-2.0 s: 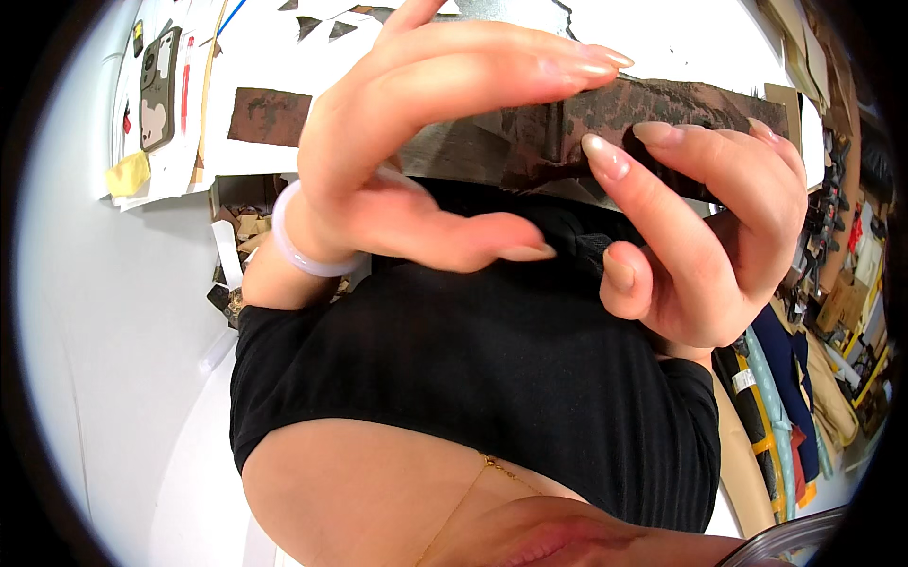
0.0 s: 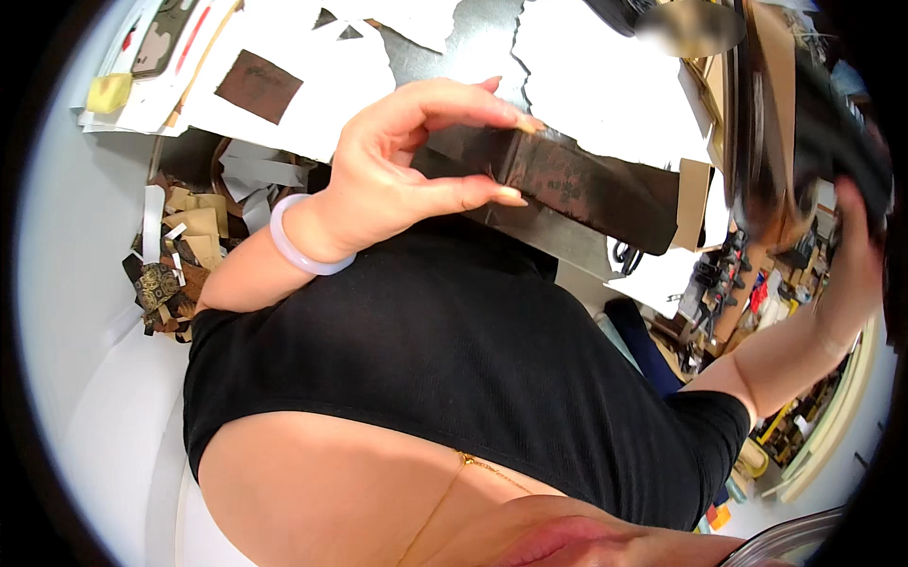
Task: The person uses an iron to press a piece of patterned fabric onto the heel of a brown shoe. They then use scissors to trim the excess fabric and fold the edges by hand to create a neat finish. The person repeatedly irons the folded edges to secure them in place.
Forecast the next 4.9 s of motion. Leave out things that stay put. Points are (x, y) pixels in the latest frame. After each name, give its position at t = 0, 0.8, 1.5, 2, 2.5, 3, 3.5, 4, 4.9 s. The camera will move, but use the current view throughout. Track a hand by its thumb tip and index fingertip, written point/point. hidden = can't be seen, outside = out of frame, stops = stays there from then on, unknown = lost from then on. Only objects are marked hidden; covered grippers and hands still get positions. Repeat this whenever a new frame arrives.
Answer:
box covered in brown patterned fabric: (585, 184) (524, 169) (526, 161) (537, 166) (523, 156) (518, 156) (543, 159) (519, 163) (558, 179)
black and copper cordless iron: (794, 128) (657, 237) (660, 218) (669, 240) (651, 234) (652, 238) (641, 246) (651, 236) (712, 181)
left hand: (494, 197)/(504, 114) (488, 201)/(479, 82) (483, 190)/(499, 81) (479, 178)/(500, 117) (473, 174)/(494, 114) (474, 177)/(494, 114) (473, 181)/(494, 116) (473, 178)/(492, 116) (464, 177)/(490, 120)

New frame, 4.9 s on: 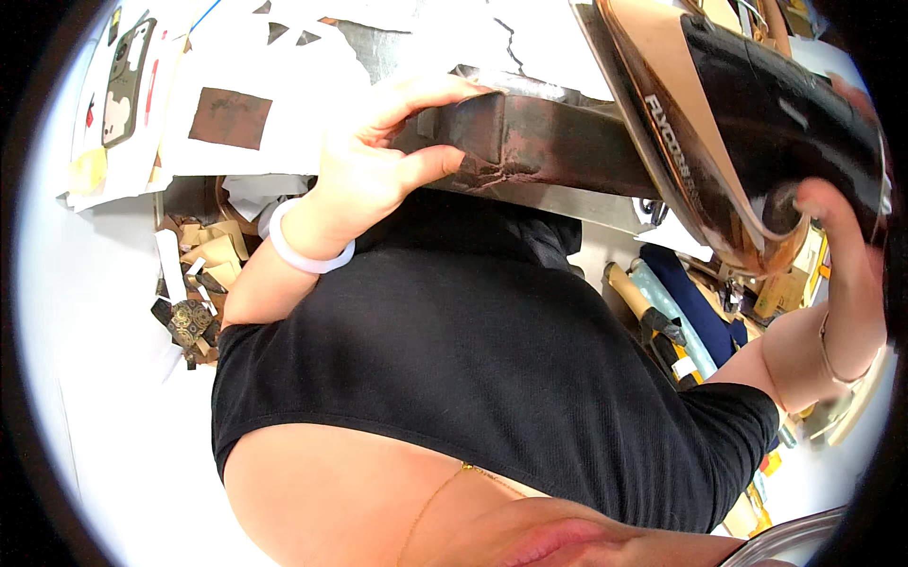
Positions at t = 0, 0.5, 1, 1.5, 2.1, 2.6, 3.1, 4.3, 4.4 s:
box covered in brown patterned fabric: (565, 145) (582, 137) (578, 135) (564, 84) (517, 99) (578, 144) (603, 145) (598, 136) (596, 136)
black and copper cordless iron: (738, 128) outside outside outside hidden hidden hidden hidden hidden
left hand: (462, 160)/(475, 94) (466, 144)/(472, 83) (440, 151)/(463, 89) (421, 154)/(429, 100) (506, 175)/(487, 119) (529, 196)/(560, 144) (542, 163)/(560, 150) (538, 141)/(556, 115) (534, 144)/(556, 124)

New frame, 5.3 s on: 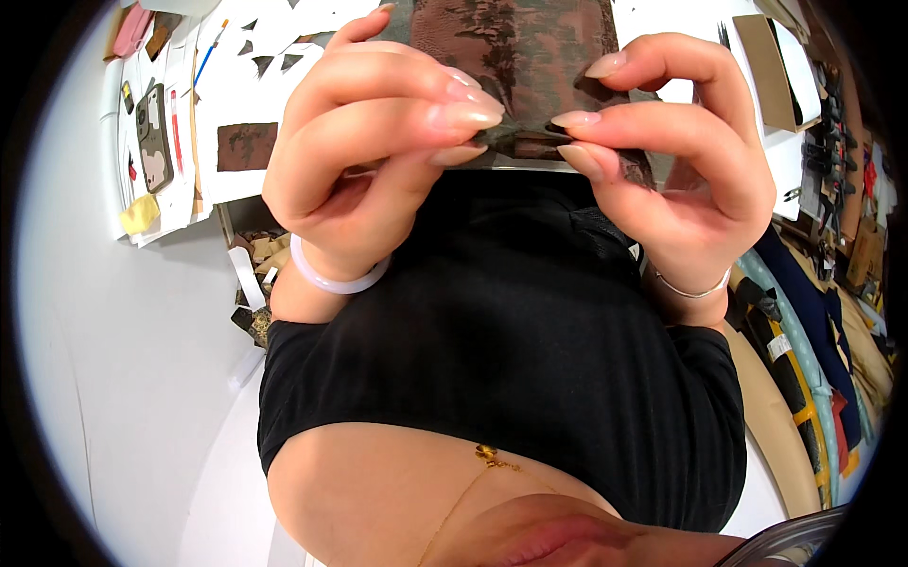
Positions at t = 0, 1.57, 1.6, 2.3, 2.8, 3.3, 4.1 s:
box covered in brown patterned fabric: (518, 60) (513, 61) (508, 53) (468, 55) (413, 70) (387, 90) (408, 60)
left hand: (419, 144)/(415, 127) (544, 147)/(466, 30) (542, 141)/(480, 35) (422, 122)/(434, 70) (407, 120)/(317, 10) (364, 156)/(311, 127) (342, 99)/(300, 60)
right hand: (557, 156)/(562, 115) (580, 61)/(515, 4) (574, 56)/(508, 3) (542, 95)/(408, 52) (544, 94)/(413, 56) (439, 103)/(360, 58) (385, 27)/(403, 33)

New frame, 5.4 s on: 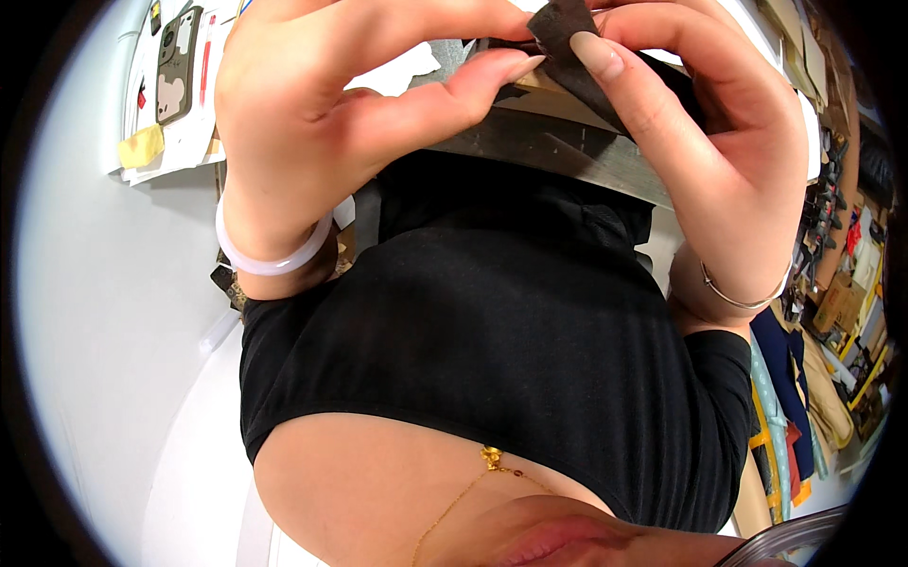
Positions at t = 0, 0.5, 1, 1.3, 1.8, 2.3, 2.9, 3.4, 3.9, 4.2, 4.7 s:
box covered in brown patterned fabric: (603, 82) (595, 86) (589, 93) (590, 94) (587, 91) (591, 89) (572, 89) (568, 71) (582, 88) (578, 75) (563, 76)
left hand: (468, 48)/(483, 17) (489, 70)/(513, 27) (466, 80)/(495, 41) (458, 73)/(503, 39) (462, 78)/(514, 41) (454, 74)/(507, 31) (386, 68)/(410, 4) (492, 116)/(464, 54) (492, 121)/(463, 93) (484, 110)/(461, 89) (411, 87)/(440, 66)
right hand: (602, 63)/(597, 42) (603, 69)/(598, 54) (607, 68)/(591, 61) (590, 68)/(576, 55) (596, 73)/(582, 64) (596, 73)/(591, 65) (590, 93)/(583, 74) (600, 121)/(583, 99) (577, 103)/(564, 56) (558, 102)/(549, 66) (566, 101)/(566, 38)

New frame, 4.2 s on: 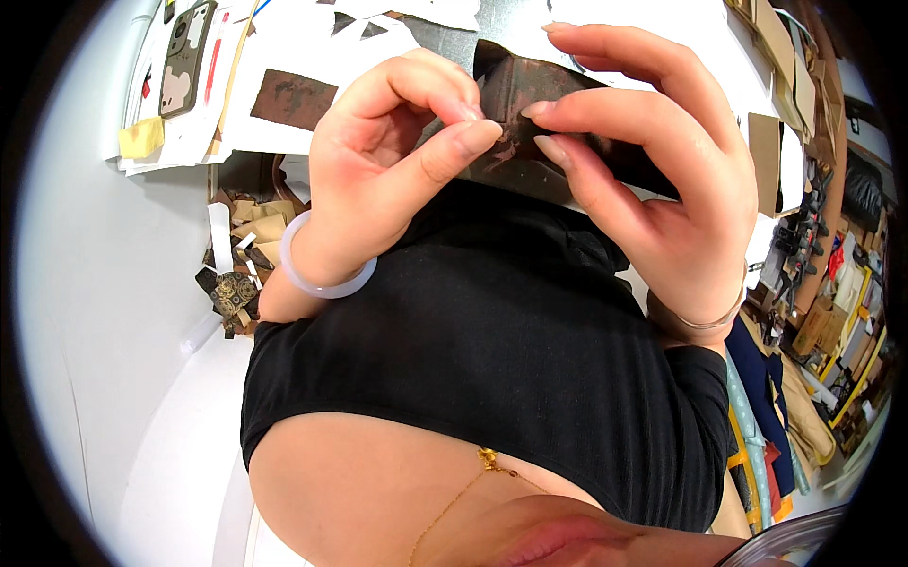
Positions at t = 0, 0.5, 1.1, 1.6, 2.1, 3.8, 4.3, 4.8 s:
box covered in brown patterned fabric: (575, 116) (560, 114) (571, 134) (630, 141) (663, 162) (611, 140) (615, 132) (623, 134)
left hand: (483, 143)/(464, 122) (417, 117)/(446, 99) (455, 110)/(467, 63) (497, 125)/(510, 104) (515, 130)/(519, 118) (493, 116)/(506, 98) (494, 99)/(530, 72) (499, 105)/(549, 81)
right hand: (553, 140)/(549, 108) (559, 137)/(567, 81) (589, 148)/(590, 114) (614, 142)/(628, 101) unknown

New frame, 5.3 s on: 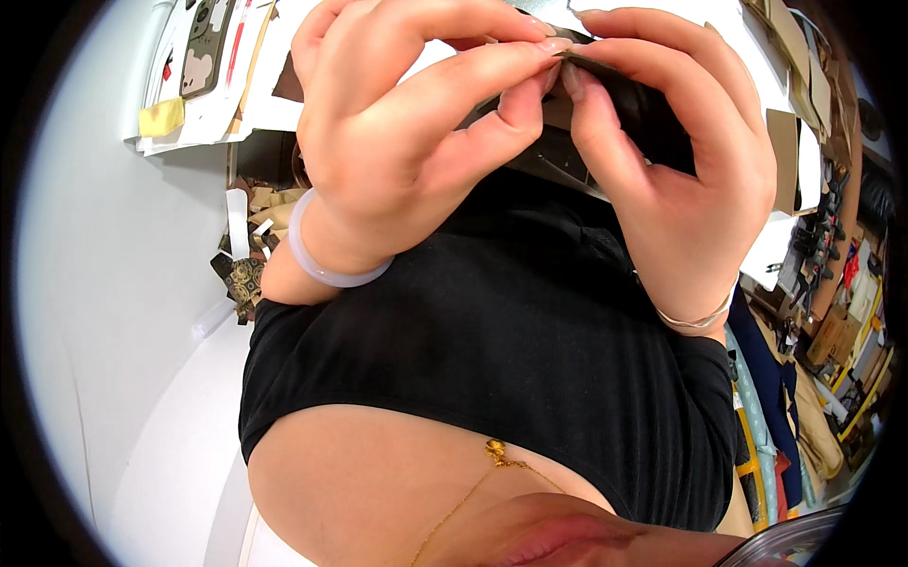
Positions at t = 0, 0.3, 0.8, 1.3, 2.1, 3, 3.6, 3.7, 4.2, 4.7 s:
box covered in brown patterned fabric: (631, 102) (624, 104) (613, 94) (608, 92) (626, 88) (636, 94) (597, 82) (591, 82) (591, 79) (590, 95)
left hand: (500, 68)/(543, 46) (504, 74)/(541, 51) (490, 89)/(512, 32) (478, 104)/(511, 49) (557, 64)/(574, 21) (533, 73)/(560, 47) (417, 87)/(470, 20) (444, 116)/(485, 28) (546, 145)/outside (530, 112)/(531, 24)
right hand: (590, 94)/(598, 60) (588, 83)/(585, 49) (599, 91)/(588, 57) (611, 117)/(607, 88) (623, 85)/(622, 59) (589, 109)/(608, 67) (581, 156)/(583, 100) (572, 158)/(583, 100) (589, 130)/(586, 91) (607, 132)/(560, 90)

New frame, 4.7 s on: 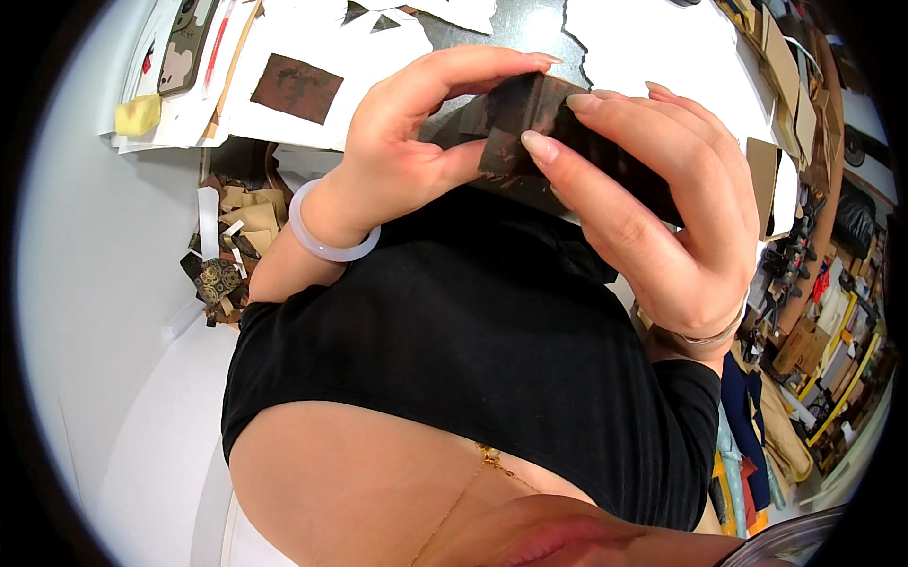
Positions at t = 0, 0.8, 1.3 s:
box covered in brown patterned fabric: (585, 145) (625, 158) (617, 158)
left hand: (519, 149)/(534, 60) (520, 164)/(524, 34) (495, 167)/(475, 50)

